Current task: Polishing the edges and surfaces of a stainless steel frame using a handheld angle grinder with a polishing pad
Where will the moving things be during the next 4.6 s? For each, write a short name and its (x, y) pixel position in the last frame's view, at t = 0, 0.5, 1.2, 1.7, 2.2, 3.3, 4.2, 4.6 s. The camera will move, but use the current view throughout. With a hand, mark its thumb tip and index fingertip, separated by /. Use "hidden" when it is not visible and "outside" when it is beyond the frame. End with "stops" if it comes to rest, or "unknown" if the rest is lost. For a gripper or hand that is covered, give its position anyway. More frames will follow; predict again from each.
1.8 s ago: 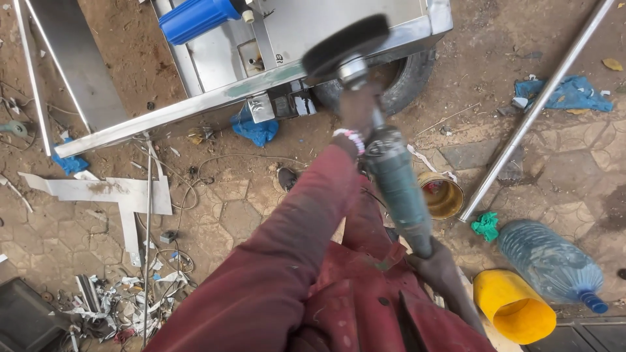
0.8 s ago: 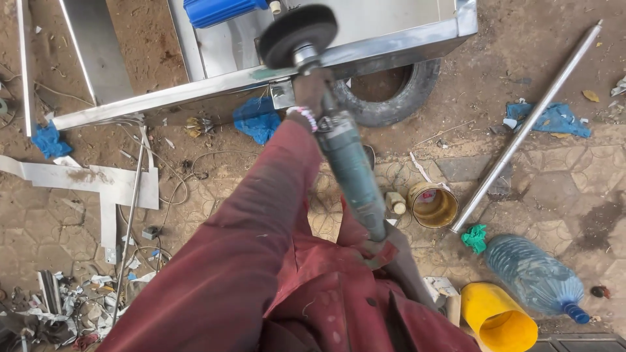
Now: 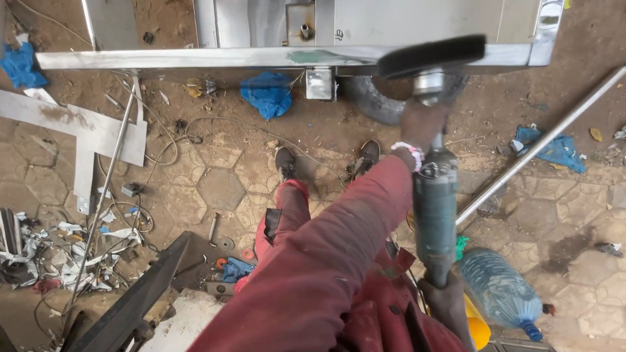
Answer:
teal angle grinder with polishing wheel: (434, 166) (317, 143) (498, 162) (332, 147) (227, 128) (326, 154) (132, 125) (202, 132)
left hand: (446, 111)/(443, 113) (312, 92)/(306, 89) (529, 102)/(523, 100) (328, 92)/(325, 91) (210, 78)/(210, 78) (313, 101)/(312, 100) (112, 82)/(110, 78) (186, 80)/(191, 82)
right hand: (421, 283)/(426, 282) (353, 245)/(362, 232) (443, 274)/(447, 274) (353, 254)/(357, 246) (267, 235)/(276, 226) (328, 265)/(335, 265) (194, 214)/(201, 209) (238, 231)/(251, 226)

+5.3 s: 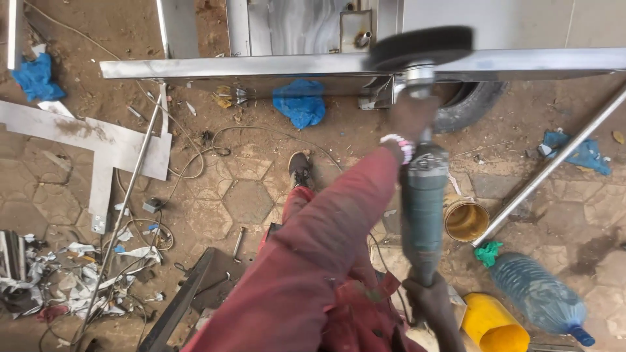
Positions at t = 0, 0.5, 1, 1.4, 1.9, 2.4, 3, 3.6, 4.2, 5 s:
teal angle grinder with polishing wheel: (425, 163) (332, 161) (456, 163) (325, 159) (325, 159) (196, 149) (218, 150) (218, 140) (195, 147) (408, 157)
left hand: (435, 105)/(429, 107) (330, 98)/(335, 105) (471, 107)/(464, 119) (327, 108)/(323, 109) (316, 99)/(318, 102) (180, 101)/(179, 98) (196, 98)/(200, 104) (203, 91)/(201, 90) (197, 97)/(195, 94) (419, 106)/(410, 97)
right hand: (405, 282)/(411, 285) (360, 265)/(365, 255) (430, 274)/(434, 275) (356, 257)/(363, 240) (332, 261)/(340, 261) (242, 247)/(249, 241) (259, 254)/(272, 250) (246, 262)/(251, 264) (206, 272)/(212, 269) (372, 276)/(376, 278)

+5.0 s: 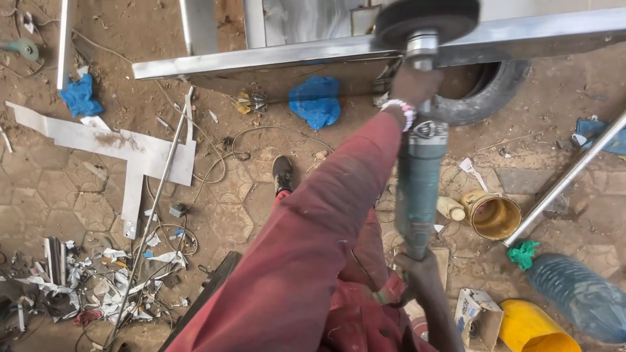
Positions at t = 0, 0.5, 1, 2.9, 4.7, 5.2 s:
teal angle grinder with polishing wheel: (425, 134) (374, 127) (376, 126) (228, 139) (250, 187) (241, 194)
left hand: (434, 80)/(425, 76) (373, 66)/(373, 75) (369, 72)/(373, 82) (201, 91)/(202, 97) (222, 138)/(218, 143) (207, 150)/(205, 156)
right hand: (395, 260)/(400, 262) (382, 241)/(390, 232) (389, 249)/(396, 248) (289, 232)/(303, 221) unknown

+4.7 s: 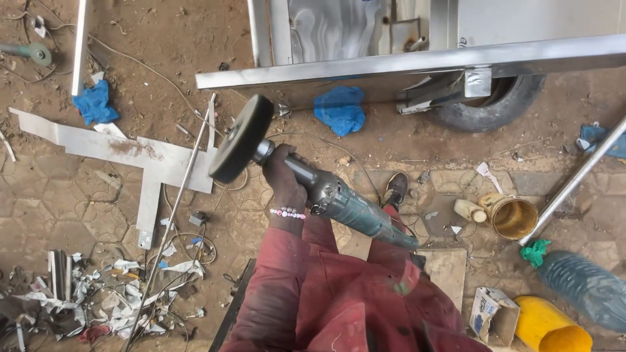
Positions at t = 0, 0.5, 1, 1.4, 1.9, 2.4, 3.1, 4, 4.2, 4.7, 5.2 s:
teal angle grinder with polishing wheel: (323, 193) (311, 200) (313, 204) (293, 207) (269, 209) (256, 203) (265, 209) (306, 205) (307, 201) (280, 211) (238, 230)
green polishing compound block: hidden hidden (523, 330) (357, 66) (327, 57) (268, 71) (286, 69) (433, 56) (392, 70) (314, 68) (210, 108)
left hand: (297, 146)/(292, 151) (278, 158)/(276, 163) (278, 166)/(277, 173) (268, 172)/(268, 176) (242, 183)/(242, 187) (233, 176)/(235, 182) (240, 183)/(237, 190) (281, 173)/(275, 180) (282, 171)/(278, 176) (250, 188)/(248, 195) (201, 213)/(198, 219)

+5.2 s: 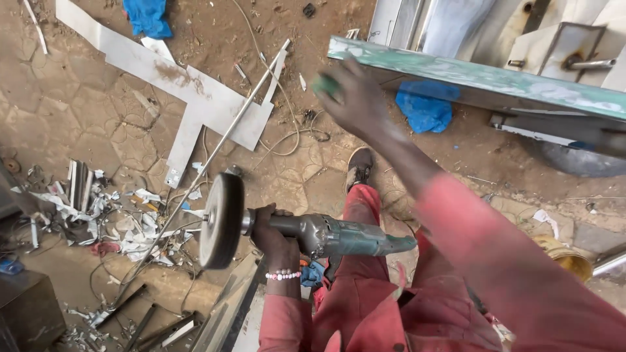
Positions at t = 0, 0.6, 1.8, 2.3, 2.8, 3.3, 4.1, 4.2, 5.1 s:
teal angle grinder with polishing wheel: (313, 235) (351, 203) (583, 218) (574, 212) (462, 191) (335, 146) (365, 157) (344, 149) (357, 138)
left hand: (275, 202)/(271, 210) (326, 149)/(318, 154) (624, 157)/(620, 157) (602, 150)/(588, 150) (492, 133)/(489, 137) (339, 90)/(331, 82) (370, 92)/(366, 87) (342, 89)/(335, 83) (354, 71)/(337, 64)
right hand: (323, 92)/(328, 78) (498, 294)/(469, 292) (530, 322)/(527, 319) (519, 320)/(517, 318) (433, 290)/(436, 286) (354, 253)/(359, 247) (370, 269)/(377, 276) (359, 264)/(365, 265) (346, 285)/(355, 292)

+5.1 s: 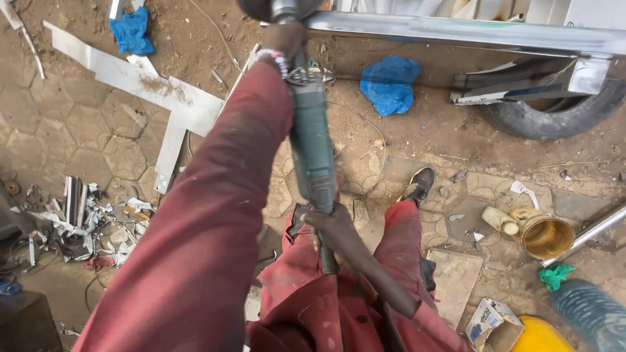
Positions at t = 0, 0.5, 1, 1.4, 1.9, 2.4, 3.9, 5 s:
teal angle grinder with polishing wheel: (305, 90) (332, 95) (285, 102) (379, 107) (541, 120) (529, 132) (585, 154) (353, 121)
left hand: (302, 40)/(289, 39) (330, 43)/(323, 40) (280, 56)/(271, 50) (366, 61)/(365, 52) (538, 64)/(531, 58) (549, 70)/(532, 68) (598, 101)/(585, 102) (344, 66)/(342, 70)
right hand: (305, 220)/(313, 225) (315, 224)/(322, 235) (302, 221)/(311, 225) (374, 238)/(382, 245) (486, 244)/(492, 249) (475, 248)/(479, 253) (527, 266)/(531, 268) (384, 225)/(387, 225)

